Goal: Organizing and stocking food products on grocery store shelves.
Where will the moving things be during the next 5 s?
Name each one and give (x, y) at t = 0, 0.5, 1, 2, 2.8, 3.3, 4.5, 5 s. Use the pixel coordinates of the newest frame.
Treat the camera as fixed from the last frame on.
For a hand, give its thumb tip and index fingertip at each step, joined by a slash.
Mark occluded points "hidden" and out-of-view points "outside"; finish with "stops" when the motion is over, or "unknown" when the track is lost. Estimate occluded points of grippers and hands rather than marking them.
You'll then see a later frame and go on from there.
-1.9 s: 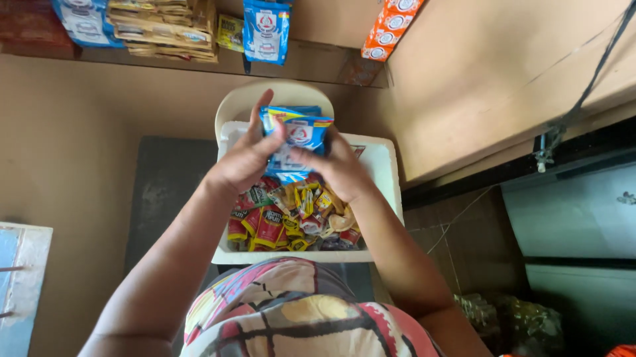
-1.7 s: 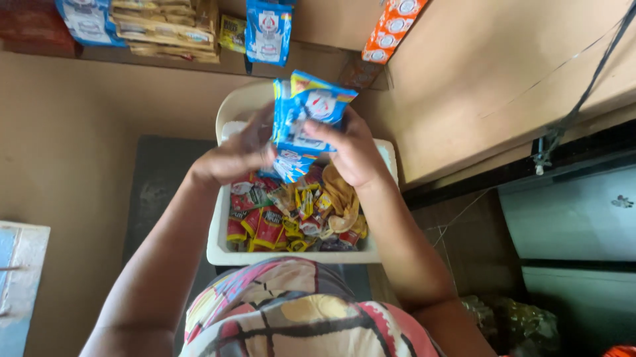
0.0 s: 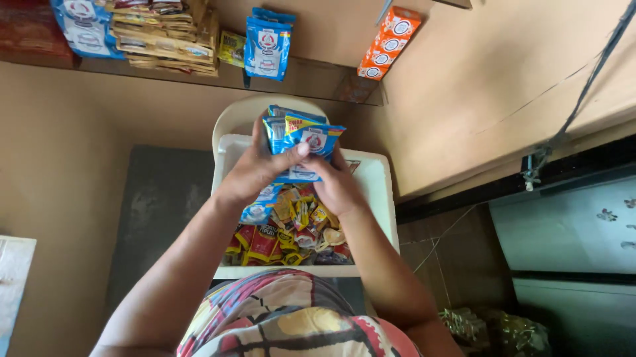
strip of blue milk powder sachets: (301, 147) (299, 151) (305, 140) (302, 156) (303, 152) (306, 149) (290, 157) (294, 162)
left hand: (293, 143)/(290, 110) (298, 145)/(282, 115) (265, 149)/(261, 118) (261, 136)/(283, 134) (263, 132)/(270, 114) (282, 143)/(278, 121) (234, 130)/(271, 138) (269, 162)/(266, 121)
right hand: (311, 161)/(312, 134) (299, 163)/(303, 131) (314, 144)/(313, 118) (319, 156)/(311, 138) (317, 157)/(303, 139) (330, 152)/(307, 140) (331, 153)/(306, 141) (321, 162)/(306, 148)

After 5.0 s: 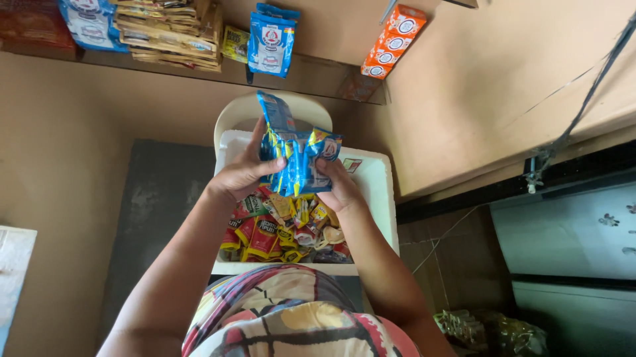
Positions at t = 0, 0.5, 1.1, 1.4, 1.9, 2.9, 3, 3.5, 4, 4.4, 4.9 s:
strip of blue milk powder sachets: (298, 159) (296, 163) (299, 151) (298, 155) (274, 156) (324, 102) (325, 95) (320, 85) (311, 76) stops
left hand: (274, 158)/(271, 118) (252, 130)/(245, 116) (251, 131)/(268, 132) (267, 163)/(266, 129) (246, 134)/(268, 126) (302, 75)/(317, 78) (303, 72)/(317, 74) (308, 72)/(302, 67) (312, 107)/(293, 76) (309, 107)/(288, 75) (307, 111)/(290, 83)
right hand: (325, 159)/(310, 145) (324, 164)/(310, 145) (333, 152)/(319, 137) (311, 160)/(306, 130) (282, 161)/(289, 136) (325, 118)/(333, 86) (326, 113)/(333, 82) (323, 106)/(327, 79) (313, 94)/(318, 68) (306, 98)/(329, 77) (308, 106)/(326, 88)

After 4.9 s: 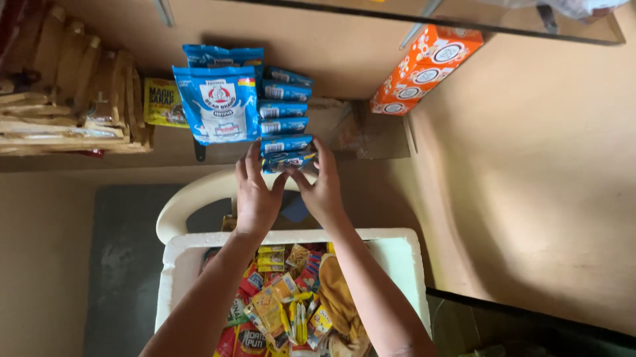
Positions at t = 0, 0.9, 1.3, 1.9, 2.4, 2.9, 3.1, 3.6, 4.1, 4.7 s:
strip of blue milk powder sachets: (286, 119) (288, 118) (290, 121) (287, 111) (287, 115) (288, 114) (285, 112) (278, 116) (301, 121) (308, 114)
left hand: (287, 176)/(252, 139) (279, 157)/(266, 121) (280, 169)/(268, 127) (276, 153)/(256, 129) (285, 152)/(259, 126) (292, 156)/(252, 124) (291, 158)/(253, 128) (302, 164)/(252, 144) (293, 159)/(260, 120) (303, 150)/(269, 116)
right hand: (287, 170)/(316, 138) (288, 161)/(308, 135) (287, 165)/(307, 140) (293, 154)/(307, 142) (281, 158)/(302, 143) (295, 164)/(314, 123) (324, 135)/(334, 91) (286, 96)/(297, 71) (319, 111)/(330, 99) (318, 143)/(343, 108)

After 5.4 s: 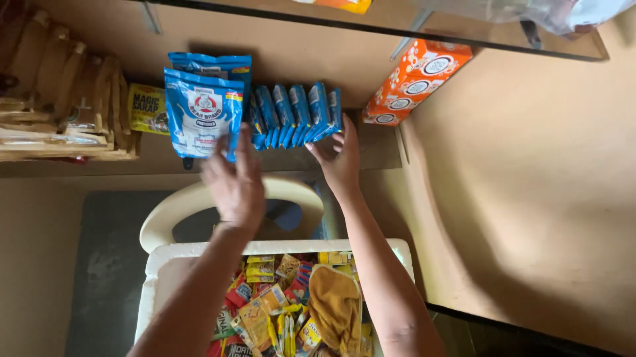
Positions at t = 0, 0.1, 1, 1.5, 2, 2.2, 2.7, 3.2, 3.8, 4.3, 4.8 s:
strip of blue milk powder sachets: (296, 116) (295, 115) (289, 121) (296, 119) (309, 111) (313, 104) (309, 106) (317, 106) (316, 111) (323, 112) (327, 109)
left hand: (259, 158)/(242, 123) (243, 157)/(230, 118) (260, 163)/(225, 119) (265, 150)/(262, 105) (272, 136)/(272, 93) (277, 140)/(271, 96) (290, 147)/(296, 106) (294, 146)/(286, 103) (282, 131)/(292, 102) (287, 125)/(298, 102) (283, 128)/(280, 103)
right hand: (309, 141)/(341, 112) (306, 146)/(343, 113) (302, 140)/(337, 105) (305, 142)/(336, 105) (316, 141)/(347, 111) (316, 136)/(350, 107) (317, 135)/(345, 105) (325, 132)/(367, 103) (319, 137)/(348, 105) (334, 135)/(358, 109) (343, 130)/(384, 107)

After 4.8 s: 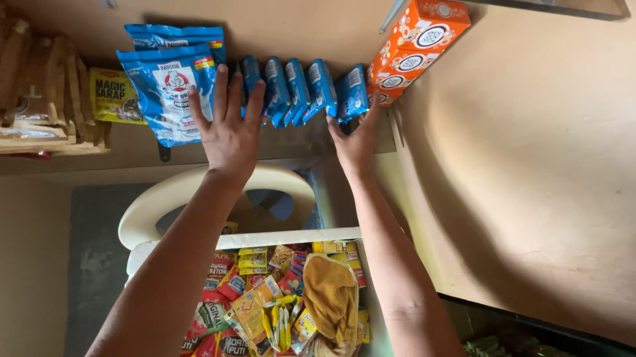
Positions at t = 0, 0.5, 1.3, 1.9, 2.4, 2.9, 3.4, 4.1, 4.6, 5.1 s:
orange cleaning cloth: (331, 297) (331, 297) (343, 281) outside outside outside outside outside outside outside
strip of yellow Knorr seasoning cubes: (278, 323) (278, 323) (278, 323) (297, 294) outside outside outside outside outside outside
left hand: (263, 116)/(256, 88) (277, 146)/(264, 116) (252, 310)/(269, 284) (309, 292)/(285, 259) outside/(312, 351) outside outside outside outside outside
right hand: (330, 117)/(374, 89) (337, 135)/(394, 110) (337, 304)/(340, 294) outside/(371, 349) outside outside outside/(339, 342) outside outside outside

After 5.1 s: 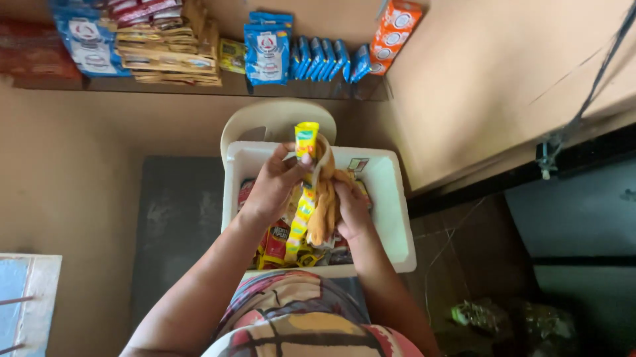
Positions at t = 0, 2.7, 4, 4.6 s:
orange cleaning cloth: (324, 198) (312, 210) (349, 262) (349, 262)
strip of yellow Knorr seasoning cubes: (304, 193) (331, 85) (347, 45) (341, 110)
left hand: (311, 163)/(316, 153) outside outside (345, 4)/(341, 11)
right hand: (335, 183)/(327, 174) (295, 202)/(300, 186) (357, 41)/outside outside

